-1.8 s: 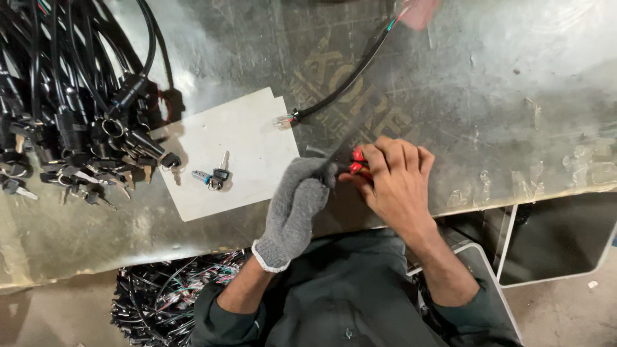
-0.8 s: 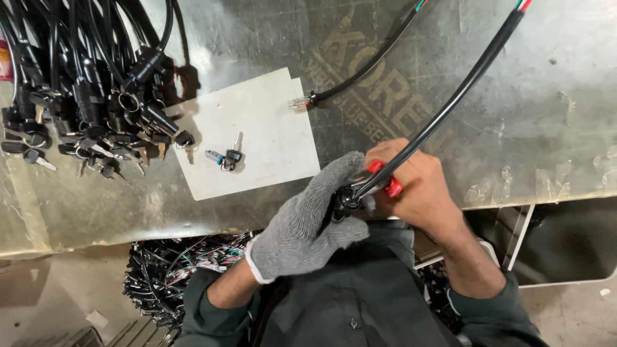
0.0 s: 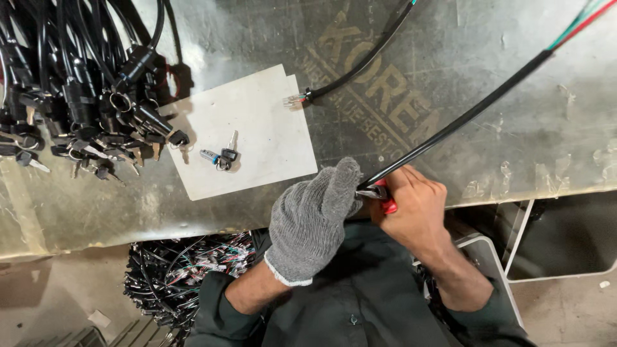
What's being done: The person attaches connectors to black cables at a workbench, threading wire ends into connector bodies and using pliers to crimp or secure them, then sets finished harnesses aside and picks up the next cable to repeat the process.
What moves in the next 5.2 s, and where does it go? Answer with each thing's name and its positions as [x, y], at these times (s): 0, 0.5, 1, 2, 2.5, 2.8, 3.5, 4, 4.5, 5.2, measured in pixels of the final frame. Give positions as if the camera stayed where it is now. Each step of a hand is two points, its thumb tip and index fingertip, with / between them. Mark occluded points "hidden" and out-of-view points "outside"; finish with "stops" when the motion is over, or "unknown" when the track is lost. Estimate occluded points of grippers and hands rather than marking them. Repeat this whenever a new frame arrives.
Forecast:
red and yellow pliers: [386, 196] [389, 201] [376, 173] [385, 152] stops
black ignition switch cable: [470, 114] [487, 186] [430, 102] [173, 11] stops
black ignition switch cable: [371, 56] [371, 56] [371, 56] [516, 87] [333, 218] [275, 178] [433, 132] [262, 195] [277, 133] [297, 114]
left hand: [345, 204]/[346, 163] [366, 247]/[373, 182] [337, 191]/[327, 137] [389, 196]/[385, 152] [312, 184]/[326, 177] [327, 214]/[333, 207] [342, 187]/[348, 174] [343, 195]/[334, 175] [354, 191]/[329, 127] [356, 204]/[364, 161]
right hand: [373, 196]/[385, 179] [354, 192]/[374, 186] [354, 177]/[378, 159] [507, 127]/[468, 126] [352, 230]/[356, 226] [356, 212]/[372, 182] [532, 147]/[471, 133] [357, 194]/[359, 162] [363, 192]/[364, 166] [360, 195]/[352, 189]

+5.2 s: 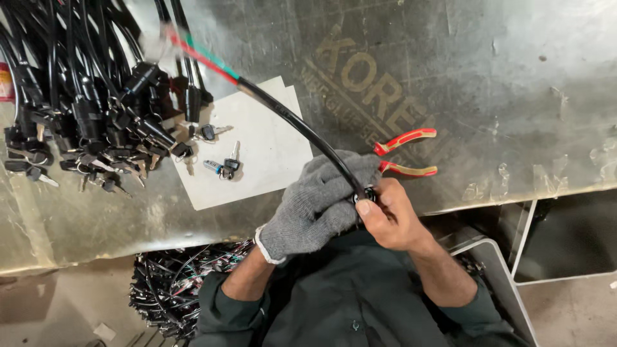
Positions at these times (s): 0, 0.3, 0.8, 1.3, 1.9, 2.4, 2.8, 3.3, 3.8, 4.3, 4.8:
red and yellow pliers: [383, 158] [383, 158] [383, 158] [408, 149] [377, 189] [371, 191] [379, 194] [367, 203] [378, 203] [368, 157] [381, 131]
black ignition switch cable: [297, 123] [294, 181] [307, 91] [361, 72] [414, 118] [381, 90] [385, 96] [414, 97] [433, 128] [283, 127] [158, 19]
bundle of black cables with locks and keys: [87, 92] [87, 92] [87, 92] [87, 92] [87, 92] [87, 92] [87, 92] [87, 92] [87, 92] [87, 92] [74, 88]
left hand: [357, 210]/[363, 167] [348, 234]/[355, 215] [344, 189]/[347, 151] [334, 187]/[348, 168] [324, 209]/[321, 181] [348, 215]/[330, 161] [344, 210]/[326, 170] [338, 208]/[329, 159] [361, 251]/[363, 184] [291, 180]/[251, 136] [215, 93]/[203, 70]
right hand: [361, 200]/[353, 195] [360, 223]/[340, 202] [366, 180]/[369, 162] [390, 175]/[401, 153] [358, 183]/[365, 171] [359, 192]/[357, 171] [369, 194]/[380, 183] [355, 207]/[366, 187] [330, 201]/[360, 188] [353, 175]/[370, 141] unknown

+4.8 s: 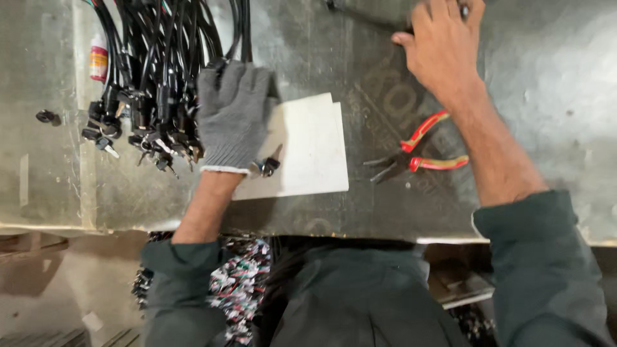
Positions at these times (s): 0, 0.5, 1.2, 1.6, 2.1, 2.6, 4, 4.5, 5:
black ignition switch cable: hidden [429, 125] [324, 222] [412, 247] [473, 252] [279, 179] [291, 144] [239, 228] [312, 98]
bundle of black cables with locks and keys: [164, 75] [159, 56] stops
left hand: [268, 101]/[263, 80] [389, 226]/[377, 151] [293, 195]/[323, 189] [396, 254]/[400, 225] [386, 258]/[389, 253] [369, 199]/[374, 179] [379, 210]/[380, 170] [358, 248]/[369, 229] [357, 201]/[367, 178]

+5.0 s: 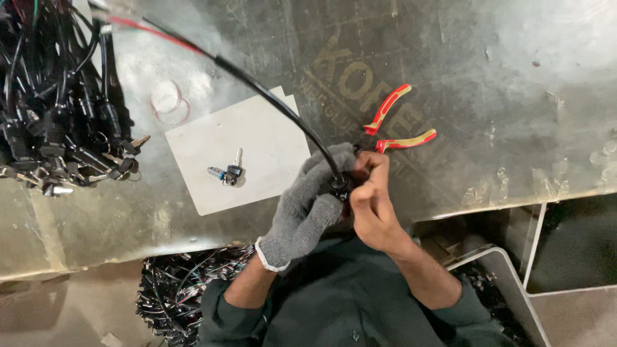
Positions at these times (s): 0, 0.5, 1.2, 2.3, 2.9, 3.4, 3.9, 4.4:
red and yellow pliers: [377, 138] [388, 143] [370, 192] [365, 204] [375, 205] [376, 205] [387, 216] [375, 189]
black ignition switch cable: [262, 93] [319, 79] [424, 121] [419, 100] [431, 114] [441, 126] [452, 146] [414, 168]
left hand: [327, 196]/[335, 169] [311, 187]/[323, 170] [320, 222]/[317, 172] [332, 213]/[328, 176] [357, 248]/[354, 187] [351, 241]/[348, 177] [359, 261]/[372, 200] [330, 244]/[354, 194]
right hand: [350, 194]/[344, 168] [376, 165]/[395, 129] [340, 192]/[368, 183] [351, 214]/[364, 193] [339, 204]/[354, 184] [346, 201]/[361, 184] [338, 203]/[367, 196] [358, 205]/[366, 187]

